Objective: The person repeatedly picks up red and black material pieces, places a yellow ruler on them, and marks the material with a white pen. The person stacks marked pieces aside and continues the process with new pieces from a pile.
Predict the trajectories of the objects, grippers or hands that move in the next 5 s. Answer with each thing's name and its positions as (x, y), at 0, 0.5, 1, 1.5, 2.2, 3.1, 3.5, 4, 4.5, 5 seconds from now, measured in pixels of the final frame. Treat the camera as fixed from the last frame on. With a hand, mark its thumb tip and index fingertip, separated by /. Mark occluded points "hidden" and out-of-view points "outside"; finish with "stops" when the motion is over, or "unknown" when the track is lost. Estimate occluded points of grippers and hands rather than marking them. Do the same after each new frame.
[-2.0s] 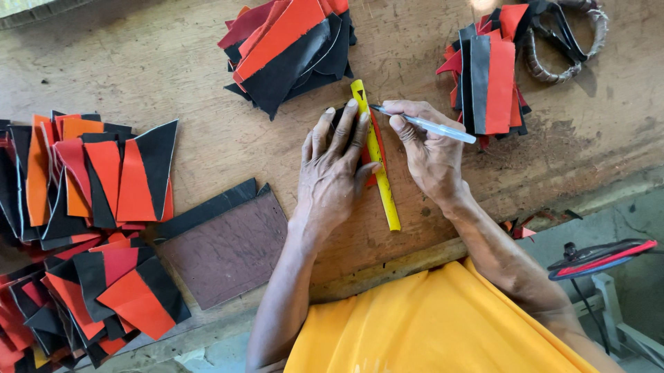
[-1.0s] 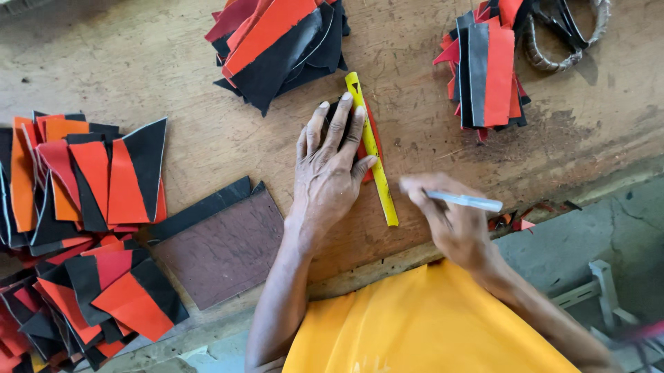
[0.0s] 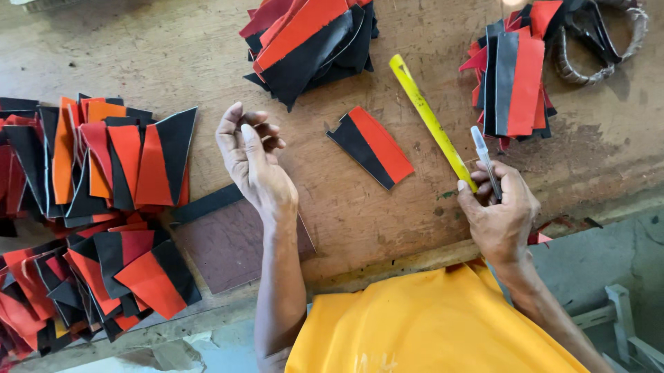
yellow ruler: (434, 124) (432, 122) (437, 122) (433, 126) (437, 124) (439, 122) (444, 120) (441, 123) (394, 155) (395, 152)
white pen: (486, 163) (489, 172) (490, 171) (486, 172) (490, 172) (489, 171) (494, 172) (488, 174) (412, 197) (404, 202)
red and black leather piece: (371, 147) (378, 161) (373, 119) (348, 141) (348, 141) (363, 148) (376, 149) (375, 153) (366, 147) (364, 145)
left hand: (249, 128)/(240, 109) (374, 175)/(360, 120) (369, 150)/(374, 134) (389, 181)/(392, 163) (386, 198)/(400, 180) (385, 178)/(422, 130) (254, 118)/(237, 96) (378, 182)/(365, 102) (387, 168)/(380, 123) (399, 172)/(391, 124)
right hand: (462, 184)/(481, 165) (461, 183)/(478, 167) (462, 182)/(482, 166) (461, 184)/(479, 167) (462, 183)/(481, 168) (460, 182)/(481, 167) (466, 182)/(488, 167) (463, 184)/(484, 169) (405, 221)/(419, 200) (401, 222)/(412, 200)

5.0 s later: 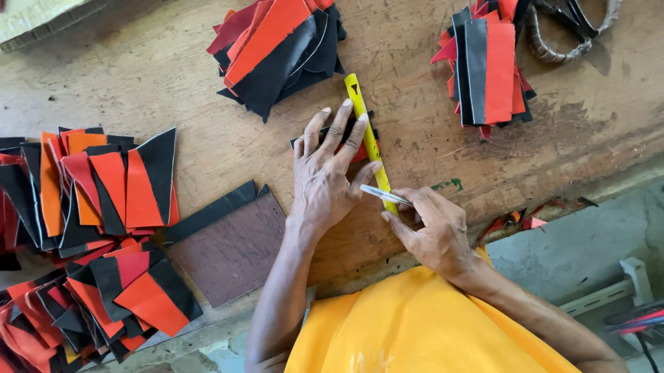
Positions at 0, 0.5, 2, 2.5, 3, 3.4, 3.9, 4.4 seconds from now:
yellow ruler: (372, 146) (374, 148) (371, 148) (371, 148) (370, 150) (405, 133) (434, 186) (422, 171)
white pen: (388, 196) (481, 156) (421, 132) (421, 135) (440, 137) (426, 143) (427, 178) (421, 177)
red and black leather piece: (344, 141) (345, 141) (343, 139) (343, 140) (342, 141) (345, 140) (411, 113) (497, 82)
left hand: (379, 166)/(364, 118) (377, 165)/(363, 116) (375, 164)/(361, 114) (375, 163)/(361, 114) (373, 165)/(360, 117) (354, 158)/(335, 120) (402, 102)/(398, 75) (394, 116)/(387, 96)
right hand: (387, 216)/(395, 193) (447, 152)/(431, 142) (391, 125)/(390, 113) (392, 129)/(389, 114) (409, 132)/(408, 133) (421, 170)/(437, 149) (430, 189)/(436, 172) (430, 189)/(438, 174)

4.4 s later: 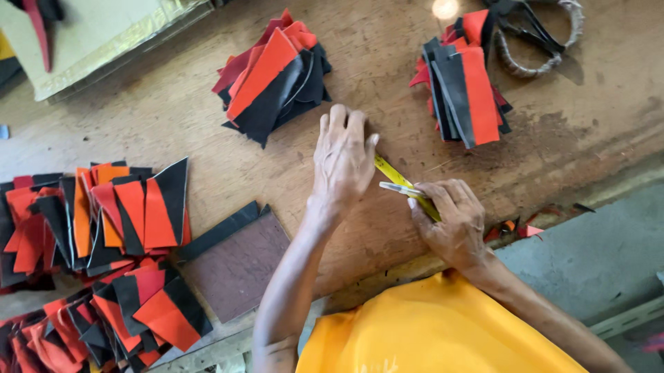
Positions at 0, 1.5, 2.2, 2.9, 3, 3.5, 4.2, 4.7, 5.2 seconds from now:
yellow ruler: (405, 185) (404, 163) (433, 133) (429, 139) (433, 138) (426, 146) (363, 175) (372, 183) (372, 175)
white pen: (405, 191) (432, 180) (440, 181) (438, 181) (440, 181) (438, 182) (382, 205) (395, 236) (402, 234)
red and black leather piece: (266, 86) (289, 94) (350, 163) (357, 169) stops
left hand: (374, 138)/(365, 121) (316, 134)/(273, 95) (316, 174)/(302, 160) (328, 175)/(318, 187) (314, 166)/(310, 173) (354, 160)/(331, 119) (355, 165)/(346, 138) (359, 178)/(350, 147) (352, 171)/(342, 138)
right hand: (414, 201)/(419, 187) (415, 195)/(432, 179) (430, 185)/(443, 177) (427, 185)/(440, 178) (428, 184)/(442, 176) (425, 187)/(439, 177) (379, 229)/(396, 195) (397, 253)/(398, 218) (403, 233)/(404, 204)

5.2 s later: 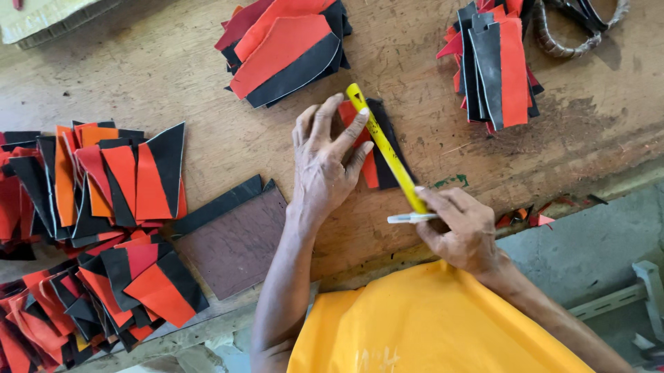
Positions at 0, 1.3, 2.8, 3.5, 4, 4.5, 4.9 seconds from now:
yellow ruler: (389, 153) (417, 135) (403, 151) (403, 152) (403, 152) (401, 152) (409, 146)
white pen: (415, 218) (432, 211) (419, 210) (468, 148) (458, 135) (476, 176) (416, 180)
left hand: (367, 148)/(362, 110) (347, 135)/(346, 112) (406, 163)/(396, 117) (406, 164)/(394, 114) (406, 164)/(393, 115) (406, 163)/(393, 117) (380, 174)/(379, 128)
right hand: (416, 216)/(421, 186) (426, 201)/(443, 183) (427, 207)/(426, 192) (432, 136)/(430, 122) (420, 122)/(422, 110) (428, 166)/(428, 157) (427, 194)/(447, 169)

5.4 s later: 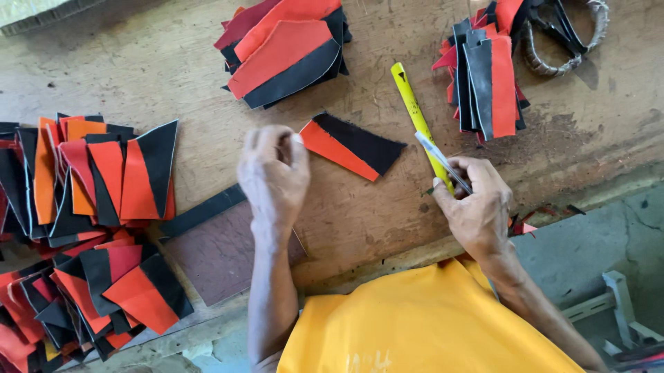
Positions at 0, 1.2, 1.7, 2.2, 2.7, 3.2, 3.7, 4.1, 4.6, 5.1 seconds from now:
yellow ruler: (423, 130) (432, 118) (364, 155) (362, 153) (367, 152) stops
white pen: (443, 162) (444, 178) (373, 193) (389, 222) stops
left hand: (292, 137)/(288, 134) (350, 126)/(330, 98) (357, 156)/(346, 123) (359, 164)/(347, 125) (363, 164)/(353, 127) (362, 164)/(356, 122) stops
right hand: (437, 180)/(450, 163) (444, 177)/(453, 159) (376, 213)/(388, 183) (394, 228)/(394, 200) (393, 227)/(396, 197) (393, 225)/(395, 195) (394, 225)/(396, 196) (398, 227)/(397, 196) stops

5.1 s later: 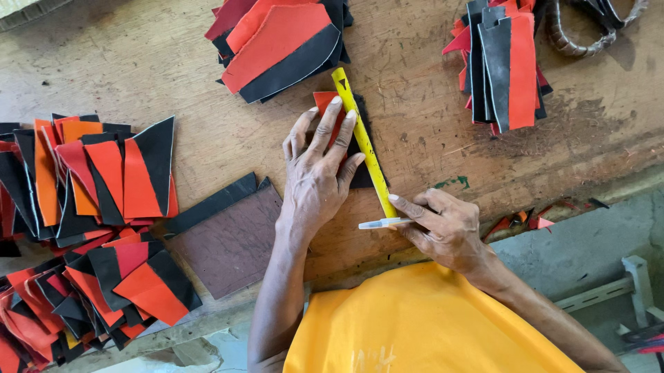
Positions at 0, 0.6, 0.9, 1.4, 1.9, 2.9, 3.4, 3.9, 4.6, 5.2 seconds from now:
yellow ruler: (365, 145) (366, 145) (365, 144) (364, 144) (364, 143) (366, 141) (365, 141) (366, 143) (365, 143) (416, 133)
white pen: (388, 223) (389, 222) (476, 174) (411, 107) (412, 124) (443, 159) (436, 154) (420, 100) (426, 134) (449, 165)
left hand: (363, 158)/(351, 115) (359, 152)/(352, 116) (360, 152)/(352, 115) (370, 165)/(349, 113) (368, 166)/(350, 111) (375, 173)/(352, 112) (374, 174)/(352, 113) (373, 173)/(351, 111) (374, 173)/(352, 113) (363, 172)/(331, 101)
right hand: (395, 226)/(391, 194) (397, 227)/(392, 194) (446, 192)/(424, 184) (379, 105)/(373, 95) (378, 120)/(378, 113) (410, 168)/(416, 168) (404, 163)/(410, 161) (391, 101)/(386, 91) (388, 128)/(388, 122) (449, 182)/(462, 162)

